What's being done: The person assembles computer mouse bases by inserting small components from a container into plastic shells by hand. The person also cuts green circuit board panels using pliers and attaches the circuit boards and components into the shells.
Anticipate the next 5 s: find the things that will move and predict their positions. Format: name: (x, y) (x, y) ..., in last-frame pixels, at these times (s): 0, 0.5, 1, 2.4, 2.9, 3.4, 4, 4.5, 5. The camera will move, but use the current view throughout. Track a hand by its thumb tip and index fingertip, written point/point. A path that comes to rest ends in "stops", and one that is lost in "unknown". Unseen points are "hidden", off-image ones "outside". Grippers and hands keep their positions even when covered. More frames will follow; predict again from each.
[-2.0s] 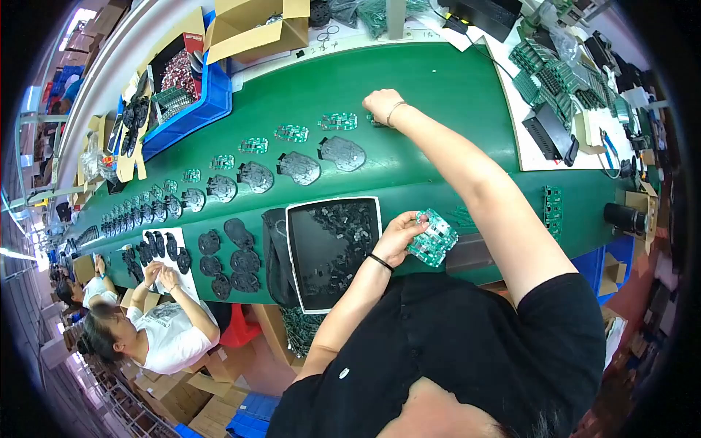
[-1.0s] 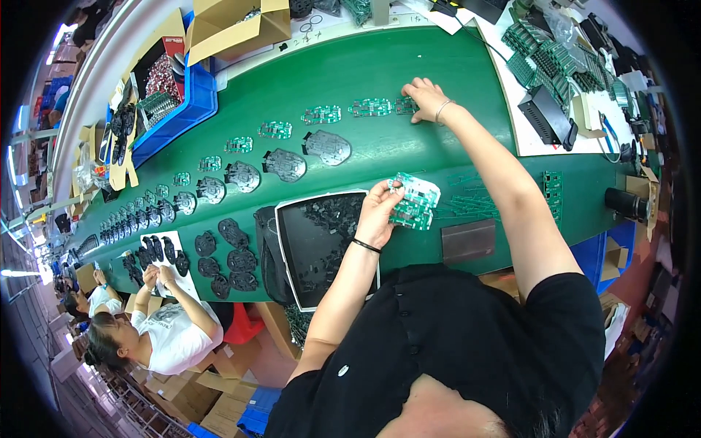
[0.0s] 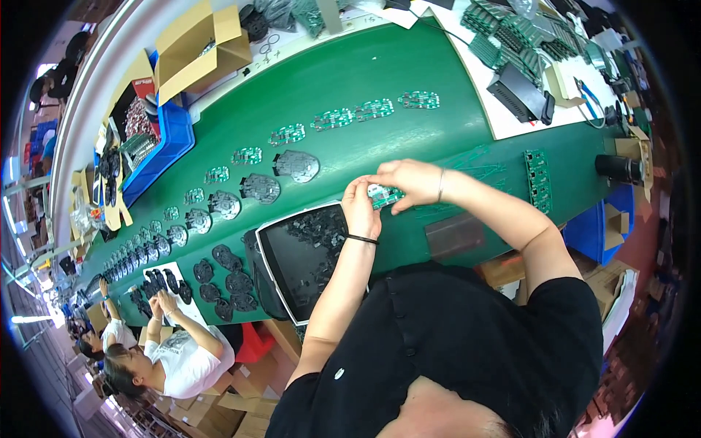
green circuit board: (383, 195) (451, 95) (447, 86) stops
black plastic mouse base shell: (227, 257) (227, 257) (227, 257) (223, 240) (235, 227) (222, 232) (303, 257) (334, 256) (344, 259)
small black plastic component: hidden hidden hidden hidden hidden (346, 260) (364, 227) (381, 232) (372, 235)
left hand: (364, 179)/(370, 175) (374, 204)/(382, 201) (322, 248)/(329, 246) (238, 240)/(227, 243) (236, 241)/(223, 246) (225, 248)/(216, 245) (294, 276)/(281, 256) (319, 273)/(308, 252) (329, 276)/(316, 253)
right hand: (396, 207)/(371, 181) (462, 103)/(450, 87) (413, 208)/(414, 200) (339, 263)/(341, 260) (336, 266)/(338, 263) (350, 260)/(348, 258) (371, 225)/(365, 224) (388, 229)/(375, 221) (376, 231)/(378, 227)

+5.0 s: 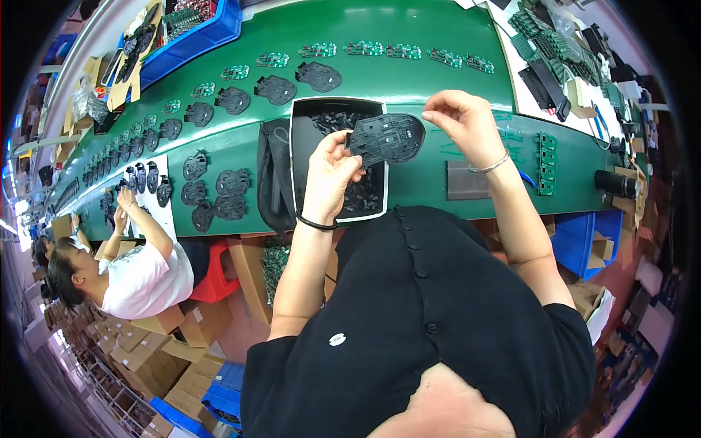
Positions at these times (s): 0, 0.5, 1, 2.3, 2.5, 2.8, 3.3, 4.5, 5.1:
black plastic mouse base shell: (386, 139) (386, 139) (392, 139) (348, 69) (341, 73) stops
black plastic mouse base shell: (232, 182) (232, 182) (232, 182) (232, 182) (234, 184) (240, 159) (251, 158) (339, 126) (379, 136)
small black plastic component: hidden hidden hidden hidden hidden hidden hidden (418, 134) (410, 122)
left hand: (361, 159)/(352, 133) (365, 159)/(358, 131) (371, 156)/(365, 129) (240, 188)/(263, 188) (245, 177)/(267, 180) (250, 168)/(262, 175) (247, 169)/(253, 177) (311, 142)/(301, 129) (362, 148)/(348, 129)
right hand: (430, 111)/(432, 110) (394, 124)/(399, 119) (398, 127)/(405, 119) (357, 76)/(371, 53) (359, 145)/(363, 137) (371, 183)/(373, 183) (370, 189)/(369, 187) (424, 132)/(415, 122) (418, 129)/(416, 124)

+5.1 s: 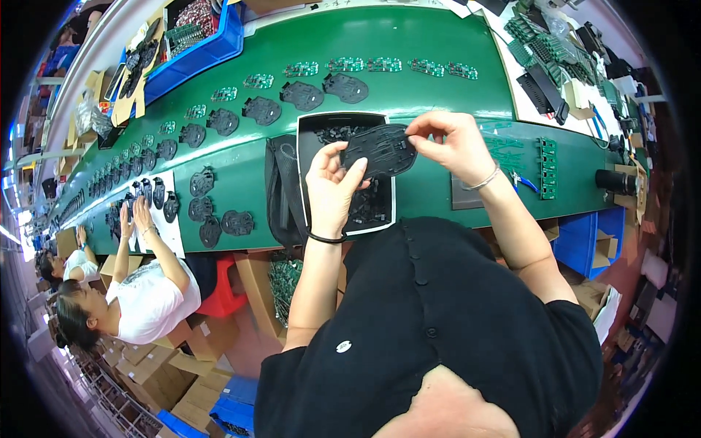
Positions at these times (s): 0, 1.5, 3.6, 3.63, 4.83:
black plastic mouse base shell: (378, 151) (390, 91) (361, 90) stops
black plastic mouse base shell: (237, 223) (237, 223) (309, 152) (313, 150) (366, 149)
left hand: (362, 163)/(347, 144) (240, 226)/(247, 224) (304, 185)/(286, 168) (308, 184)/(290, 168) (370, 176)/(353, 154)
right hand: (416, 142)/(414, 137) (413, 90)/(414, 90) (390, 179)/(389, 174) (394, 177)/(393, 173) (382, 158)/(384, 152)

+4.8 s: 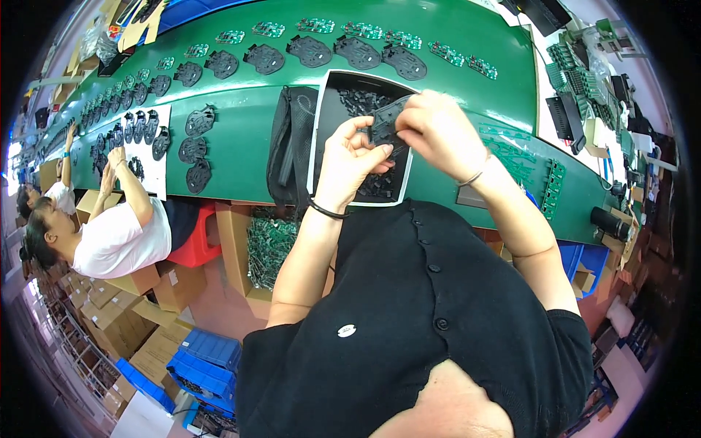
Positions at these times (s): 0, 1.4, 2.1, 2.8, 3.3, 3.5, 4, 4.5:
black plastic mouse base shell: (391, 120) (431, 98) (430, 71) stops
black plastic mouse base shell: (198, 175) (198, 175) (199, 175) (219, 175) (249, 134) (324, 117) (392, 127) (404, 133)
small black plastic component: hidden hidden hidden hidden (386, 137) (412, 127) (461, 126) (453, 126)
left hand: (389, 149)/(375, 123) (383, 121)/(374, 102) (203, 171)/(226, 173) (219, 186)/(223, 193) (235, 159)/(230, 151) (295, 138)/(287, 124) (359, 134)/(354, 120) (376, 140)/(368, 123)
right hand: (407, 133)/(411, 128) (465, 101)/(463, 103) (467, 82)/(467, 85) (386, 178)/(385, 172) (395, 130)/(383, 137) (420, 124)/(406, 129) (469, 123)/(454, 124) (456, 129)/(455, 125)

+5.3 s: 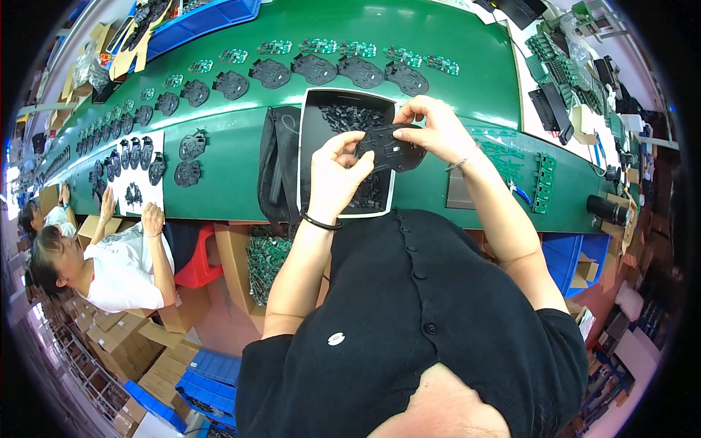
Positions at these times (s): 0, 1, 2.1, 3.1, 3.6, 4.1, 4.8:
black plastic mouse base shell: (391, 148) (446, 89) (437, 84) stops
black plastic mouse base shell: (193, 145) (193, 145) (193, 145) (209, 98) (470, 143) (475, 164) (432, 117)
black plastic mouse base shell: (187, 173) (187, 173) (187, 173) (200, 131) (432, 140) (437, 163) (437, 163)
left hand: (373, 156)/(362, 135) (226, 156)/(229, 155) (224, 134)/(211, 140) (238, 118)/(235, 106) (454, 178)/(460, 172) (459, 194)/(464, 187) (421, 137)/(420, 136)
right hand: (400, 134)/(403, 125) (468, 97)/(468, 100) (419, 128)/(416, 126) (401, 155)/(398, 153) (507, 156)/(503, 154) (476, 179)/(477, 175) (441, 139)/(439, 137)

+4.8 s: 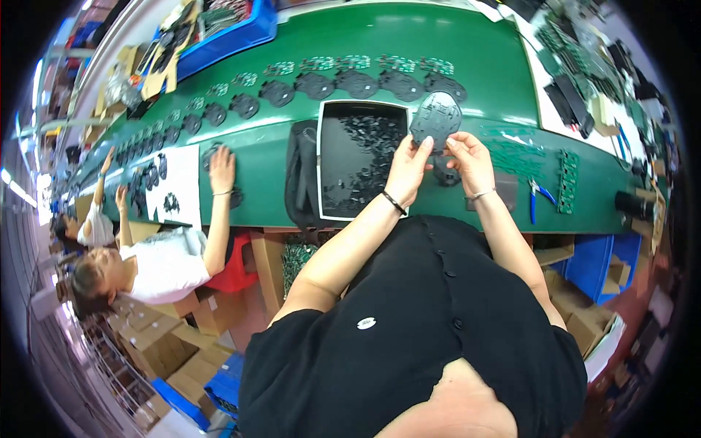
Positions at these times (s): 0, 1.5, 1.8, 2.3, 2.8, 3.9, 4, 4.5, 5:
black plastic mouse base shell: (436, 120) (394, 143) (402, 143) (414, 149) (422, 149) (476, 98) stops
black plastic mouse base shell: (445, 169) (445, 169) (445, 169) (445, 169) (445, 169) (445, 169) (445, 169) (457, 163) (431, 139)
left hand: (429, 141)/(430, 140) (369, 147)/(376, 133) (380, 146)/(386, 133) (399, 152)/(401, 137) (407, 151)/(408, 136) (395, 149)/(401, 147) (395, 147)/(400, 145) (404, 150)/(409, 149) (406, 149)/(412, 149)
right hand: (451, 142)/(450, 139) (461, 149)/(461, 136) (459, 141)/(459, 134) (425, 138)/(429, 130) (429, 139)/(433, 131) (495, 106)/(495, 108) (493, 108)/(494, 110) (458, 143)/(458, 143) (452, 126)/(455, 127)

